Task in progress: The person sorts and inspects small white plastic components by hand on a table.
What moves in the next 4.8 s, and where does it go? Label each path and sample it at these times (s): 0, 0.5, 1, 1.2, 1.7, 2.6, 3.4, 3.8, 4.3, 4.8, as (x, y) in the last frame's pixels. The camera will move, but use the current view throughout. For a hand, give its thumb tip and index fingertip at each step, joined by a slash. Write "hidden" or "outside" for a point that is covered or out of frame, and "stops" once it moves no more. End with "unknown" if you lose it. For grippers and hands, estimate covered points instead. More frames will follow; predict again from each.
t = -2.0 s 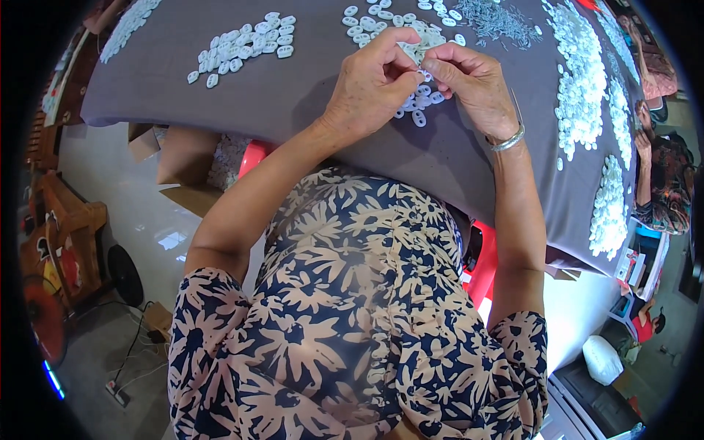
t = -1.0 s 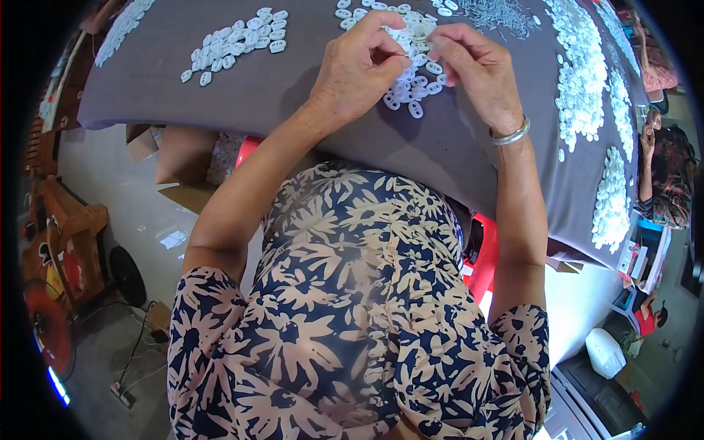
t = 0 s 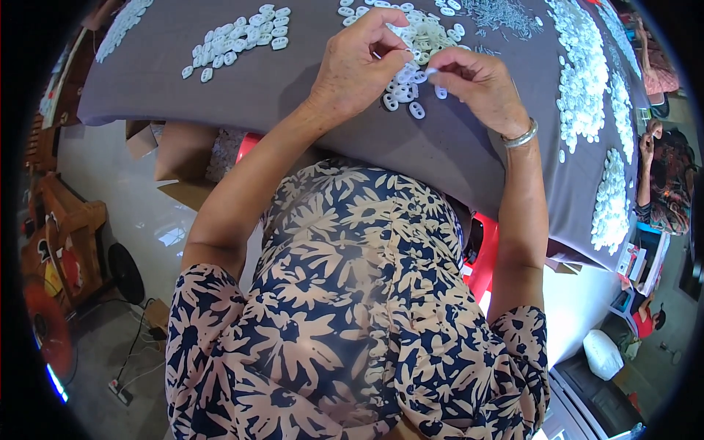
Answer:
white oval plastic piece: (397, 32) (409, 46) (409, 48) (409, 48) (410, 47) (404, 43) hidden hidden hidden hidden
white oval plastic piece: (431, 73) (434, 55) (430, 59) (428, 60) (424, 65) (431, 66) (426, 76) (419, 79) hidden hidden
left hand: (403, 52)/(403, 28) (419, 76)/(421, 47) (418, 77)/(422, 48) (417, 77)/(421, 48) (420, 75)/(421, 45) (425, 65)/(428, 48) (423, 69)/(425, 42) (421, 71)/(431, 47) (263, 6)/(265, 5) (344, 7)/(342, 7)
right hand: (433, 82)/(429, 71) (443, 52)/(430, 48) (438, 56)/(426, 50) (437, 59)/(425, 52) (434, 61)/(424, 53) (425, 77)/(424, 57) (411, 84)/(428, 72) (408, 84)/(425, 78) (462, 55)/(466, 56) (431, 86)/(430, 78)

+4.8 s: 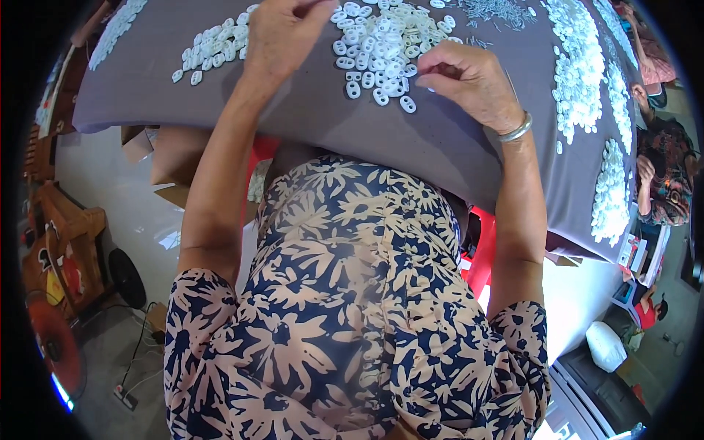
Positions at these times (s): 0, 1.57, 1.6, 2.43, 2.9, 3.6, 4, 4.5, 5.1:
white oval plastic piece: (429, 86) (418, 58) (417, 55) (412, 51) hidden hidden hidden hidden hidden
small metal pin: hidden hidden hidden hidden hidden hidden (486, 68) (467, 50) (420, 43)
left hand: (332, 3)/(331, 2) (417, 66)/(417, 27) (414, 61)/(412, 22) (406, 57)/(407, 24) (403, 53)/(405, 19) (408, 61)/(408, 29) (415, 66)/(417, 34) (415, 65)/(416, 33) (411, 60)/(411, 30)
right hand: (424, 79)/(423, 71) (431, 52)/(423, 45) (432, 53)/(425, 47) (424, 60)/(421, 62) (506, 62)/(506, 60) (488, 76)/(489, 72) (493, 71)/(493, 66) (474, 54)/(468, 50) (428, 44)/(420, 45)

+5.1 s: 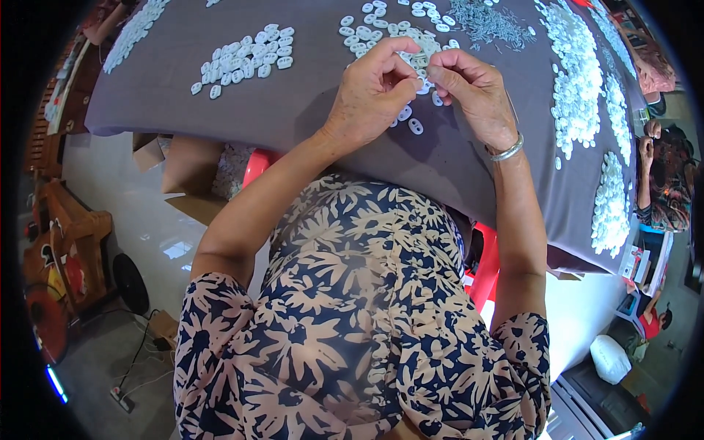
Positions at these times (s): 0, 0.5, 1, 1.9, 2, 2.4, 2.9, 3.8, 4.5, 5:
white oval plastic piece: (416, 126) (416, 126) (416, 126) (416, 126) (416, 126) (413, 124) (438, 118) (462, 99) (432, 62) (425, 64)
left hand: (418, 84)/(419, 56) (418, 86)/(419, 52) (415, 82)/(407, 51) (409, 74)/(404, 51) (407, 68)/(403, 47) (400, 67)/(396, 42) (403, 69)/(400, 46) (414, 79)/(410, 55) stops
right hand: (434, 69)/(426, 70) (432, 73)/(424, 73) (422, 73)/(417, 72) (444, 87)/(438, 84) (439, 104)/(435, 100) (420, 126)/(426, 117) (439, 118)/(446, 109) (465, 100)/(466, 95) (441, 60)/(436, 57) (435, 65)/(431, 61)

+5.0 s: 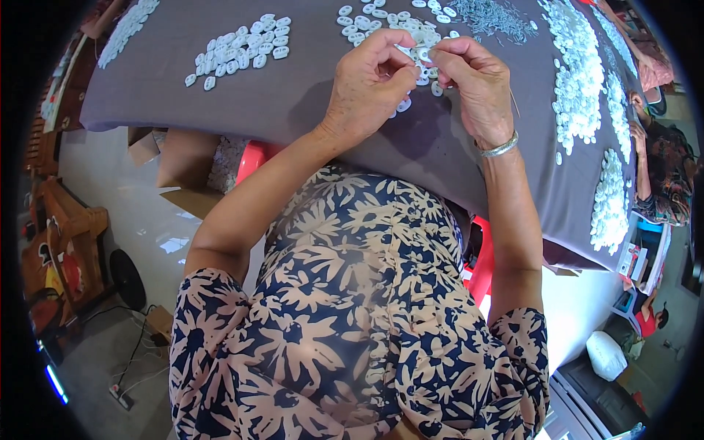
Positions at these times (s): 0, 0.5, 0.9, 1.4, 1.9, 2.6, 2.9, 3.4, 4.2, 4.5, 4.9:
white oval plastic piece: (406, 51) (404, 51) (405, 50) (400, 46) (405, 49) (415, 61) (375, 40) (314, 18) hidden hidden hidden
white oval plastic piece: (426, 55) (420, 60) (419, 61) (423, 59) (426, 66) (425, 81) (418, 83) (314, 18) hidden hidden hidden
white oval plastic piece: hidden hidden hidden hidden hidden hidden hidden (407, 109) (391, 99) (386, 96) (407, 66)
left hand: (415, 70)/(414, 49) (412, 72)/(415, 49) (410, 67)/(416, 47) (411, 63)/(413, 45) (418, 63)/(421, 48) (418, 75)/(432, 55) (414, 77)/(432, 59) (307, 9)/(314, 6) (338, 25)/(339, 18) (364, 35)/(364, 29) (391, 53)/(400, 38)
right hand: (436, 56)/(432, 52) (428, 61)/(427, 59) (429, 63)/(421, 54) (417, 78)/(419, 54) (421, 77)/(423, 55) (408, 89)/(428, 80) (402, 92)/(425, 84) (437, 67)/(448, 74) (417, 94)/(422, 79) (390, 99)/(395, 85) (415, 72)/(413, 68)

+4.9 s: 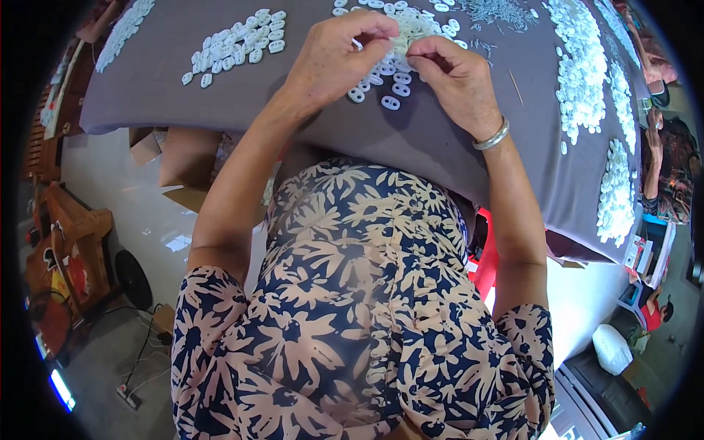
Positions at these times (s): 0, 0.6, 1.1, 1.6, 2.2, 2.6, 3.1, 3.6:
left hand: (388, 42)/(396, 27) (410, 57)/(416, 34) (410, 54)/(411, 29) (414, 57)/(417, 43) (407, 49)/(407, 45) (403, 54)/(410, 43) (413, 62)/(417, 42) (423, 65)/(424, 43)
right hand: (413, 61)/(411, 57) (423, 53)/(416, 46) (437, 44)/(427, 45) (428, 49)/(420, 46) (421, 52)/(419, 47) (417, 56)/(416, 56) (497, 80)/(497, 75) (488, 70)/(491, 66)

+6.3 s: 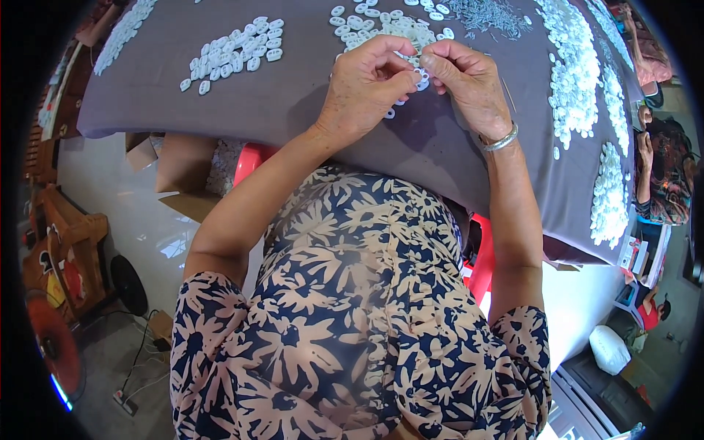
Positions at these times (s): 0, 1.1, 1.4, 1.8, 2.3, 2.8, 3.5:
white oval plastic piece: (405, 58) (398, 56) (389, 46) (371, 26) (379, 33) (382, 36) (386, 40)
left hand: (417, 75)/(415, 54) (413, 72)/(408, 52) (408, 65)/(399, 44) (386, 46)/(379, 24) (390, 49)/(383, 27) (395, 53)/(389, 32) (399, 58)/(393, 37)
right hand: (425, 57)/(418, 60) (415, 60)/(414, 62) (409, 54)/(408, 56) (456, 46)/(450, 44) (460, 63)/(457, 60) (444, 73)/(440, 62) (422, 90)/(425, 80)

